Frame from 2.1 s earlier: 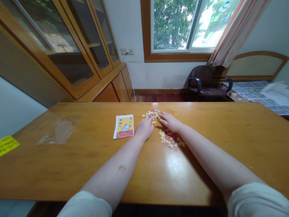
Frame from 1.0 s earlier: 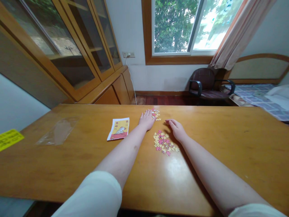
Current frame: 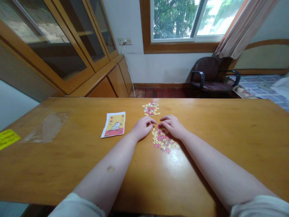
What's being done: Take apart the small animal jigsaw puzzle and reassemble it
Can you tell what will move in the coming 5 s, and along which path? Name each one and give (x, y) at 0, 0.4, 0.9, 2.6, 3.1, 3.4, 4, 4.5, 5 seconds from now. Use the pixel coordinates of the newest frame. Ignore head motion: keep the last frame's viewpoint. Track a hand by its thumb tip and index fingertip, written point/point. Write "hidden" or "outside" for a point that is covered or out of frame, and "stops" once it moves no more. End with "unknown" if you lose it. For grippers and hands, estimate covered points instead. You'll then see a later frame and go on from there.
left hand: (152, 125)/(156, 125) (160, 132)/(162, 130) (157, 125)/(159, 125) (154, 121)/(156, 121) stops
right hand: (161, 122)/(158, 126) (168, 117)/(171, 125) (168, 122)/(169, 122) unknown

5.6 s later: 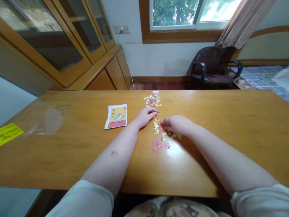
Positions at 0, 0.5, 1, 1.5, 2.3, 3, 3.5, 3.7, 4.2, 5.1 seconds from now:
right hand: (165, 127)/(162, 126) (165, 129)/(165, 129) (168, 137)/(163, 138) (176, 125)/(172, 126) (171, 127)/(167, 126) (173, 127)/(170, 125) (176, 126)/(174, 127) (180, 124)/(175, 125) (178, 126)/(175, 127) (160, 123)/(159, 119)

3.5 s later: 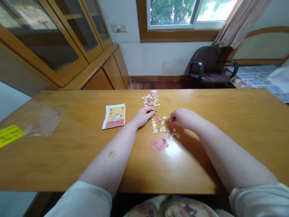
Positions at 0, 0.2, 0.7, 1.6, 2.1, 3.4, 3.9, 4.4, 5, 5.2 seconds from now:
bunch of yellow puzzle pieces: (164, 128) (164, 128) (164, 128) (164, 128) (164, 128) (164, 128) (164, 128) (164, 128) (161, 123) (161, 122)
right hand: (174, 125)/(172, 126) (178, 123)/(173, 125) (176, 125)/(173, 126) (158, 122)/(157, 118) (158, 121)/(157, 119) (158, 142)/(158, 140) (158, 128)/(155, 126) (174, 162)/(169, 137) (160, 141)/(154, 128) (162, 137)/(158, 126)

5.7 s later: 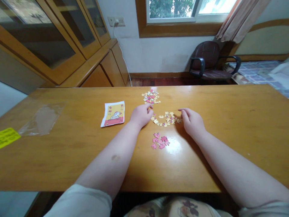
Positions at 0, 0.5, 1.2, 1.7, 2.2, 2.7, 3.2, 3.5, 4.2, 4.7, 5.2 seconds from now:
bunch of yellow puzzle pieces: (167, 119) (163, 120) (168, 113) (171, 117) stops
left hand: (150, 111)/(152, 110) (154, 114)/(160, 112) (157, 115)/(162, 111) (156, 112)/(159, 113) (152, 111)/(155, 113) (152, 131)/(157, 132) (158, 132)/(158, 128) (156, 130)/(155, 130) (151, 130)/(151, 131) (150, 131)/(151, 132) (156, 139)/(154, 138)
right hand: (182, 111)/(178, 111) (165, 128)/(161, 119) (165, 126)/(163, 113) (162, 135)/(156, 131) (163, 133)/(159, 133) (163, 131)/(160, 130) (163, 127)/(162, 129) (162, 131)/(161, 131) (165, 133)/(162, 133) (166, 130)/(166, 130) (165, 139)/(163, 138)

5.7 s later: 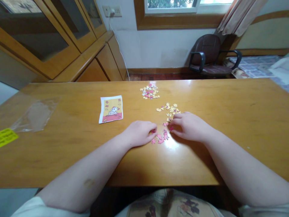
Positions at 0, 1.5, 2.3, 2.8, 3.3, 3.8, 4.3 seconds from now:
left hand: (156, 134)/(154, 134) (155, 141)/(152, 139) (155, 138)/(153, 138) (157, 137)/(155, 134) (155, 132)/(155, 132) (153, 135)/(156, 135) (153, 136)/(155, 138)
right hand: (172, 130)/(170, 128) (160, 142)/(161, 140) (163, 131)/(160, 132) (161, 133)/(159, 132) (161, 133)/(163, 132) (155, 143)/(156, 142) (155, 142)/(157, 141)

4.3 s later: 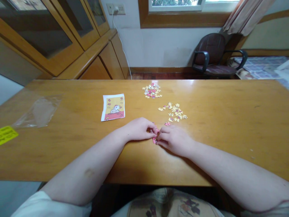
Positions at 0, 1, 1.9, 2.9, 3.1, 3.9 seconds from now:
left hand: (155, 136)/(156, 137) (152, 123)/(151, 123) (152, 125)/(151, 122) (153, 133)/(153, 132) stops
right hand: (156, 142)/(158, 141) (159, 139)/(158, 136) (161, 134)/(158, 127) (160, 148)/(159, 144) (159, 148)/(158, 143) (160, 150)/(155, 143)

